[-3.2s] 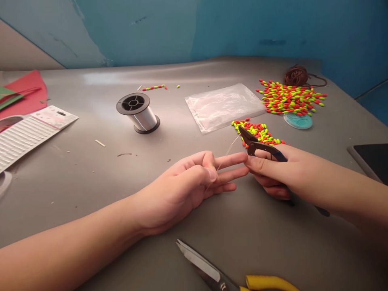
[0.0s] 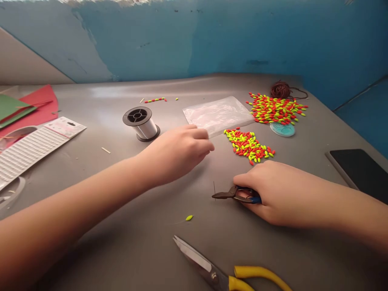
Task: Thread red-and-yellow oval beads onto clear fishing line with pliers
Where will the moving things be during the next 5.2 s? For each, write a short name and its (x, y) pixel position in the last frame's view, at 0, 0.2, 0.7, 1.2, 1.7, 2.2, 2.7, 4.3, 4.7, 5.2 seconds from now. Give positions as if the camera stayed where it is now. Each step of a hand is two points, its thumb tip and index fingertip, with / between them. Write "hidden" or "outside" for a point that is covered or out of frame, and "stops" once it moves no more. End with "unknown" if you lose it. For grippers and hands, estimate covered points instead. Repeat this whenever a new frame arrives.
dark pliers with blue handles: (238, 194) (236, 193) (234, 193) (237, 191) (237, 190) (237, 188) (237, 188) (240, 179) (252, 171) (246, 171)
clear fishing line with needle tip: (215, 188) (212, 188) (211, 187) (213, 183) (214, 180) (215, 178) (215, 177) (216, 173) (213, 168) (218, 169)
yellow oval bead: (189, 217) (189, 217) (189, 217) (189, 217) (189, 217) (189, 217) (189, 217) (189, 217) (208, 203) (206, 208)
red oval bead: hidden hidden hidden (204, 146) (212, 162) (212, 165) (212, 165) (216, 168) (214, 167) (217, 172)
left hand: (208, 153)/(212, 160) (226, 144)/(226, 157) (234, 145)/(230, 154) (208, 146)/(199, 155) (215, 160)/(208, 170) (215, 162)/(205, 174) (216, 163)/(205, 173) (219, 167)/(214, 177) (217, 164)/(212, 174) (220, 168)/(216, 179)
right hand: (245, 195)/(257, 204) (249, 197)/(256, 204) (250, 198)/(256, 203) (241, 195)/(257, 200) (235, 196)/(252, 201) (236, 195)/(255, 201) (235, 195)/(253, 199) (230, 188)/(251, 193) (237, 186)/(251, 186) (231, 184)/(249, 189)

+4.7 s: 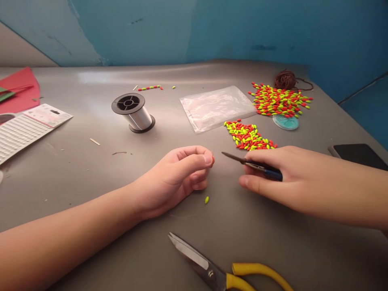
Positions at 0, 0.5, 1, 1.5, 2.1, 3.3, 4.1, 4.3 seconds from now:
dark pliers with blue handles: (255, 165) (248, 166) (247, 168) (241, 169) (241, 162) (250, 144) (253, 152) (256, 158)
clear fishing line with needle tip: (213, 162) (218, 163) (221, 160) (219, 159) (216, 156) (223, 141) (228, 145) (229, 153)
yellow oval bead: (207, 200) (204, 205) (204, 201) (194, 198) (185, 202) (196, 177) (208, 159) (193, 177)
red oval bead: (213, 160) (217, 166) (221, 163) hidden hidden hidden (212, 151) (195, 172)
left hand: (217, 157)/(211, 168) (220, 162)/(215, 174) (225, 164)/(218, 177) (222, 160)/(209, 173) (218, 159)/(204, 169) (214, 164)/(200, 172) (210, 149)/(224, 153) (207, 145)/(217, 179)
right hand: (238, 182)/(252, 182) (232, 179)/(250, 185) (231, 179)/(263, 192) (224, 187)/(246, 196) (222, 178)/(226, 188) (224, 158)/(255, 163) (235, 163)/(256, 178) (237, 168)/(261, 184)

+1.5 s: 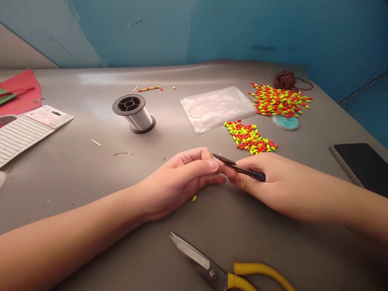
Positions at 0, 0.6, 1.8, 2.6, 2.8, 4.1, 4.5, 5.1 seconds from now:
dark pliers with blue handles: (241, 169) (241, 162) (250, 144) (253, 152) (256, 159) (235, 192) (232, 189) (232, 189)
clear fishing line with needle tip: (219, 159) (216, 156) (223, 142) (228, 146) (229, 154) (210, 182) stops
yellow oval bead: (195, 198) (185, 202) (197, 178) (209, 159) (193, 177) (183, 200) stops
red oval bead: hidden hidden hidden (212, 151) (195, 172) (189, 197) stops
left hand: (222, 161)/(209, 174) (218, 160)/(204, 169) (215, 164)/(200, 172) (211, 150)/(224, 153) (207, 146)/(217, 179) (204, 145)/(204, 149) (227, 123)/(220, 136) (231, 129)/(225, 142)
right hand: (224, 187)/(246, 196) (223, 178)/(226, 188) (224, 159)/(255, 163) (235, 163)/(256, 178) (237, 168)/(261, 184) (239, 197)/(255, 201) (245, 199)/(259, 202) (243, 197)/(257, 200)

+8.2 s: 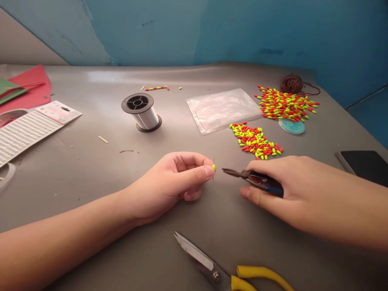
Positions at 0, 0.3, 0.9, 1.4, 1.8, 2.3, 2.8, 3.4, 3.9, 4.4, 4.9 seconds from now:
dark pliers with blue handles: (253, 178) (248, 175) (245, 179) (245, 185) (242, 183) (241, 171) (240, 170) (247, 158) (248, 154) (253, 161) (245, 175)
clear fishing line with needle tip: (213, 172) (217, 169) (220, 173) (220, 181) (220, 165) (219, 160) (218, 160) (219, 155) (221, 150) (228, 151) (218, 169)
yellow oval bead: hidden hidden hidden (196, 207) (193, 210) (191, 208) (193, 207) (196, 192) (198, 185) (201, 185) (200, 208)
red oval bead: hidden hidden hidden (201, 202) (198, 204) (194, 203) (196, 202) (199, 186) (202, 179) (205, 180) (204, 204)
yellow oval bead: (214, 167) (216, 172) (220, 177) (221, 173) hidden hidden hidden hidden hidden (209, 175) (208, 199)
left hand: (219, 170)/(212, 175) (221, 177)/(214, 181) (226, 188)/(215, 186) (215, 161)/(230, 189) (221, 165)/(232, 189) (219, 163)/(218, 183) (217, 163)/(214, 186) (216, 166)/(207, 184) (215, 166)/(206, 184) (213, 156)/(219, 162) (227, 177)/(217, 191)
right hand: (238, 187)/(256, 192) (235, 185)/(248, 190) (232, 185)/(261, 197) (229, 203)/(247, 214) (228, 202)/(242, 214) (221, 188)/(227, 203) (225, 193)/(239, 199) (225, 180)/(249, 180) (229, 181)/(252, 171) (235, 168)/(256, 182) (230, 186)/(255, 198)

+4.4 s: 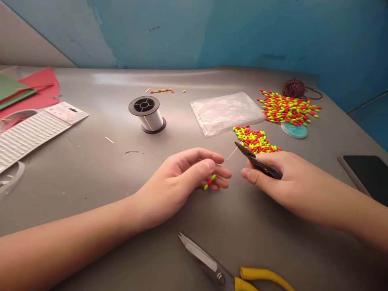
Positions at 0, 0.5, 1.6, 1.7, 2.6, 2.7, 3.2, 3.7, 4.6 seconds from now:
dark pliers with blue handles: (257, 163) (249, 177) (235, 194) (234, 193) (232, 193) (232, 193) (233, 192) (233, 193) (236, 194)
clear fishing line with needle tip: (232, 154) (223, 171) (215, 183) (213, 183) (211, 183) (211, 182) (212, 182) (212, 181) (216, 182)
yellow oval bead: (206, 187) (205, 209) (185, 207) stops
red oval bead: (209, 182) (208, 205) (191, 205) stops
yellow oval bead: (213, 177) (212, 200) (197, 202) stops
red oval bead: hidden hidden hidden hidden hidden hidden hidden (253, 127) (220, 170)
left hand: (219, 158)/(224, 164) (233, 179)/(223, 192) (235, 132)/(227, 142) (236, 132)/(230, 143) (238, 137)/(237, 149) (241, 138)/(241, 151) (243, 142)/(240, 154) (248, 128)/(245, 134) (222, 166)/(214, 175)
right hand: (239, 171)/(259, 184) (234, 188)/(259, 201) (244, 199)/(256, 207) (244, 199)/(256, 206) (243, 199)/(255, 205) (243, 198)/(257, 206) (243, 198)/(255, 204) (244, 200)/(259, 207) (244, 199)/(260, 207)

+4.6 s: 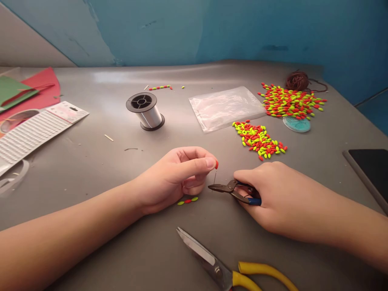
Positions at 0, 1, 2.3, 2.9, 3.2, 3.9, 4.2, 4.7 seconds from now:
dark pliers with blue handles: (235, 189) (236, 188) (238, 186) (241, 184) (253, 171) (252, 177) (251, 173) (247, 179)
clear fishing line with needle tip: (215, 178) (216, 178) (215, 180) (217, 168) (215, 178) (222, 179) (227, 176) hidden
yellow oval bead: (181, 203) (181, 203) (181, 203) (190, 201) (190, 201) (194, 199) (206, 202) (202, 203)
red oval bead: (188, 201) (188, 201) (188, 201) (196, 198) (196, 199) (200, 196) (210, 198) (206, 197)
yellow oval bead: (195, 199) (195, 199) hidden (202, 193) (202, 195) (205, 192) (214, 194) (211, 191)
red oval bead: (216, 164) (217, 166) (218, 175) (217, 170) (218, 171) (224, 172) (230, 167) hidden
left hand: (219, 161)/(211, 170) (221, 163)/(213, 172) (226, 169)/(213, 177) (224, 167)/(211, 175) (225, 169)/(212, 178) (222, 165)/(218, 167) (217, 154)/(236, 179) (222, 163)/(237, 187)
right hand: (243, 195)/(259, 203) (242, 195)/(259, 204) (238, 195)/(259, 203) (236, 192)/(260, 205) (239, 184)/(256, 191) (236, 191)/(265, 202) (234, 207)/(256, 209) (228, 194)/(239, 210)

